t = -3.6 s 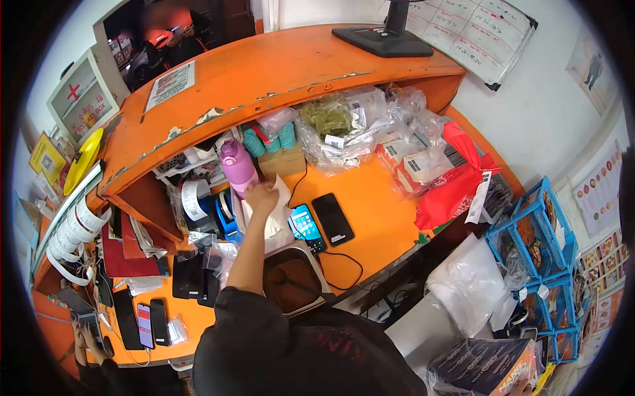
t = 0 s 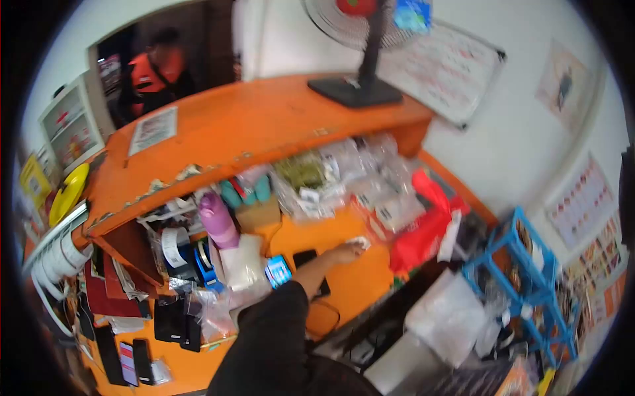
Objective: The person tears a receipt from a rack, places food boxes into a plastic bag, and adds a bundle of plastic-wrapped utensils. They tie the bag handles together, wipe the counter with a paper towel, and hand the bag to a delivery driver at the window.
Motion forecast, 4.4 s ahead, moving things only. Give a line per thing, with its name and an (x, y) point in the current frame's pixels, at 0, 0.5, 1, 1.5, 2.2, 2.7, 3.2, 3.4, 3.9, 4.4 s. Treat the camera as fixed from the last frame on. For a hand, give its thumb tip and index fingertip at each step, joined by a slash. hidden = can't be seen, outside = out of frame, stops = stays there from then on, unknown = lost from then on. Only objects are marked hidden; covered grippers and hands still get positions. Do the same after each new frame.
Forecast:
white paper towel: (359, 244) (331, 256) (343, 277) (357, 248) (347, 268) (431, 352) (377, 297) (347, 281) (239, 272) (232, 274)
clear plastic bag of blue and orange food boxes: (488, 381) (472, 395) (474, 394) (475, 394) (476, 394) (476, 395) outside (461, 370) (374, 276) (354, 221)
left hand: (359, 254)/(365, 250) (346, 278)/(338, 256) (373, 288)/(348, 273) (374, 253)/(359, 243) (369, 281)/(347, 269) (427, 347)/(426, 350) (361, 302)/(369, 295) (337, 299)/(341, 285) (236, 292)/(233, 274) (232, 292)/(229, 277)

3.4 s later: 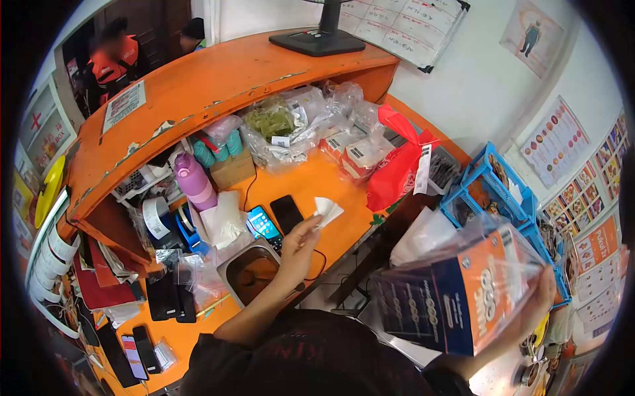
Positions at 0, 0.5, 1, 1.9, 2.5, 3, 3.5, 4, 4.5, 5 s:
white paper towel: (326, 211) (219, 218) (213, 223) (264, 108) hidden hidden hidden hidden hidden hidden
clear plastic bag of blue and orange food boxes: (456, 292) (351, 199) (326, 157) (324, 154) (321, 153) (319, 157) (319, 160) (325, 159) (316, 151) (165, 26)
left hand: (319, 231)/(321, 217) (219, 239)/(214, 222) (216, 242)/(211, 227) (270, 133)/(265, 111) (281, 116)/(272, 116) (288, 122)/(286, 121) (229, 143)/(225, 117) (126, 117)/(109, 112) (314, 251)/(279, 204) (247, 172)/(135, 139)
right hand: (552, 266)/(543, 274) (417, 121)/(414, 137) (360, 81)/(364, 97) (348, 93)/(354, 105) (343, 97)/(352, 109) (341, 98)/(348, 109) (340, 99)/(346, 110) (346, 102)/(351, 108) (361, 51)/(359, 67) unknown

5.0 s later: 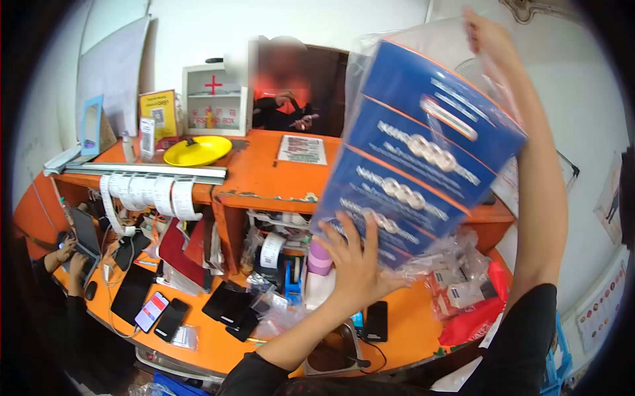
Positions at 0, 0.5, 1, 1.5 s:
clear plastic bag of blue and orange food boxes: (417, 153) (343, 125) (340, 123) (333, 113)
left hand: (408, 277)/(368, 216) (348, 202)/(296, 161) (324, 187)/(291, 139) (317, 159)/(286, 123)
right hand: (461, 18)/(458, 26) (410, 38)/(412, 39) (355, 173)/(370, 157) (342, 158)/(378, 150)

